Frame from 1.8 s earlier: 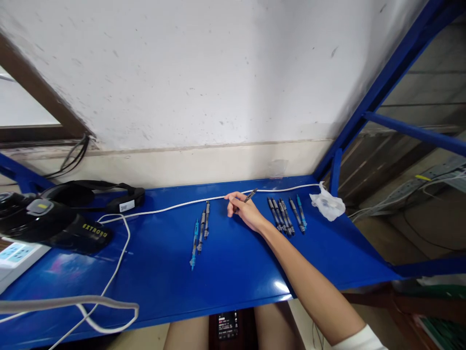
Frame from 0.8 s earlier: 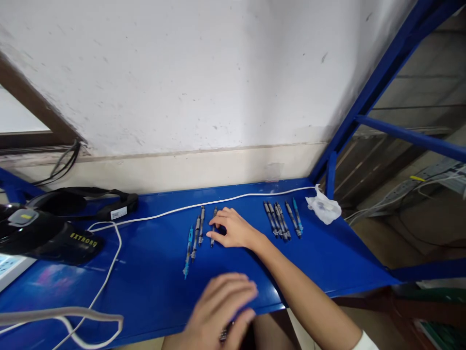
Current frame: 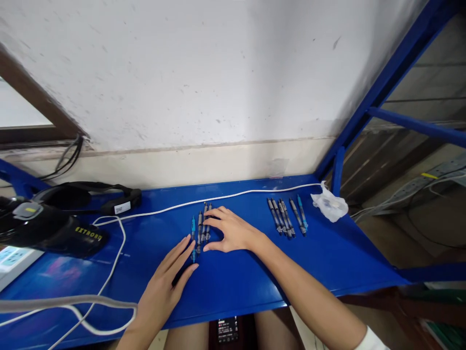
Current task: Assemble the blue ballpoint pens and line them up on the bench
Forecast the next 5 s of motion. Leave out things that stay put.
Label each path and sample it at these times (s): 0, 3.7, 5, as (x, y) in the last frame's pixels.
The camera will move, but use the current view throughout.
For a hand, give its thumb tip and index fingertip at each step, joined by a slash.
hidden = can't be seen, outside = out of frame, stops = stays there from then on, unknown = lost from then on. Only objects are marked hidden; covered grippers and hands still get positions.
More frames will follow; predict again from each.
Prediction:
gray ballpoint pen: (208, 222) (196, 242) (196, 242)
gray ballpoint pen: (274, 215) (229, 192) (218, 197)
light blue ballpoint pen: (193, 239) (191, 255) (191, 255)
gray ballpoint pen: (199, 232) (196, 251) (196, 251)
left hand: (194, 267)/(197, 243) (227, 296)/(239, 273) (221, 197)/(218, 192)
right hand: (204, 254)/(201, 226) (231, 198)/(232, 196) (223, 205)/(220, 203)

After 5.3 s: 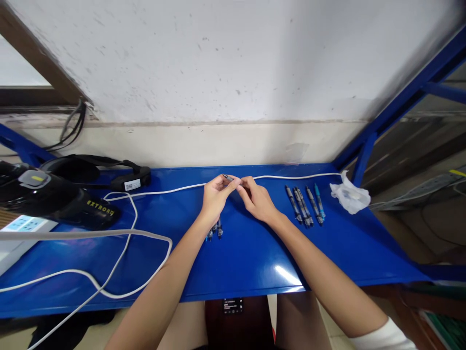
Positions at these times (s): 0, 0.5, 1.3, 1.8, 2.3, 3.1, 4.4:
left hand: (240, 180)/(238, 180) (240, 181)/(233, 180) (235, 178)/(230, 182) (235, 177)/(227, 184) (235, 177)/(229, 183) (234, 175)/(229, 183) (236, 180)/(230, 176)

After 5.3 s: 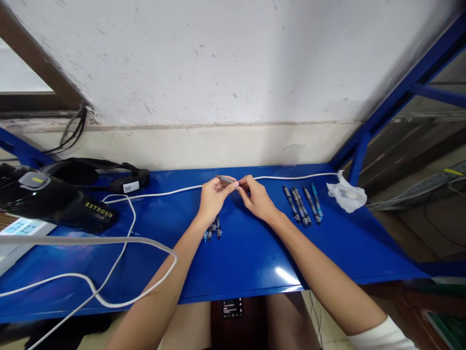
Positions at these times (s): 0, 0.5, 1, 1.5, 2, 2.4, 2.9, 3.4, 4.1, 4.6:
gray ballpoint pen: (234, 182) (231, 182) (231, 181) (230, 180) (229, 180) (228, 178) (227, 176) (223, 176) (224, 176) (255, 186)
left hand: (239, 184)/(235, 181) (236, 183)/(235, 179) (236, 183)/(234, 178) (234, 181)/(232, 177) (232, 179)/(231, 176) (229, 177)/(232, 177) (228, 175)/(231, 174) (224, 173)/(226, 174) (225, 174)/(229, 173) (222, 179)/(223, 173)
right hand: (239, 188)/(238, 188) (238, 188)/(237, 187) (238, 186)/(236, 187) (238, 186)/(236, 188) (237, 187)/(236, 191) (240, 182)/(237, 192) (242, 179)/(240, 185) (236, 185)/(240, 189) (239, 179)/(239, 192) (265, 162)/(264, 173)

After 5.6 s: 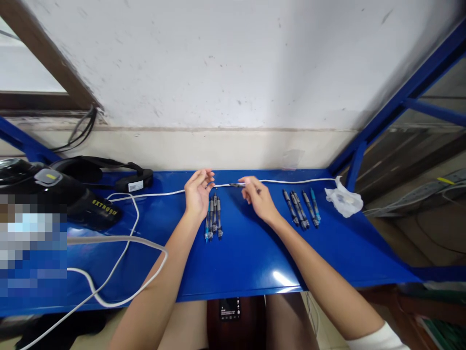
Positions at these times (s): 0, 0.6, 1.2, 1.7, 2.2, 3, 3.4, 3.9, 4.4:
gray ballpoint pen: (242, 185) (228, 215) stops
gray ballpoint pen: (291, 207) (291, 207) (290, 210) (287, 280) (234, 304) (242, 318) (239, 262) (236, 184) (239, 181)
left hand: (207, 171)/(210, 171) (210, 172)/(214, 173) (218, 177)/(223, 178) (222, 178)/(226, 180) (232, 181)/(236, 184) (238, 184)/(243, 192) (241, 185)/(250, 184) (231, 176)/(235, 174) (237, 181)/(236, 173)
right hand: (247, 180)/(239, 185) (265, 226)/(263, 219) (297, 218)/(297, 216) (292, 278)/(283, 270) (246, 309)/(235, 291) (258, 321)/(247, 320) unknown

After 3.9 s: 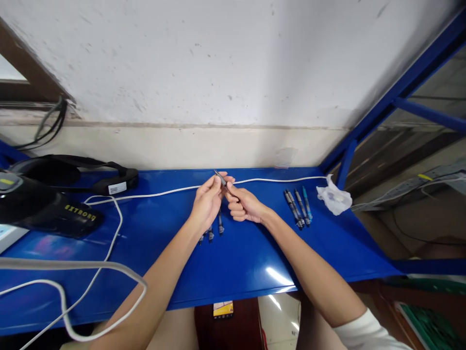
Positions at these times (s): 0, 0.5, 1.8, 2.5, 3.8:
left hand: (222, 177)/(226, 174) (228, 182)/(227, 173) (230, 183)/(226, 183) (227, 181)/(223, 183) (226, 180)/(222, 177)
right hand: (228, 182)/(236, 201) (229, 190)/(232, 200) (229, 191)/(226, 192) (229, 190)/(226, 191) (231, 188)/(227, 186)

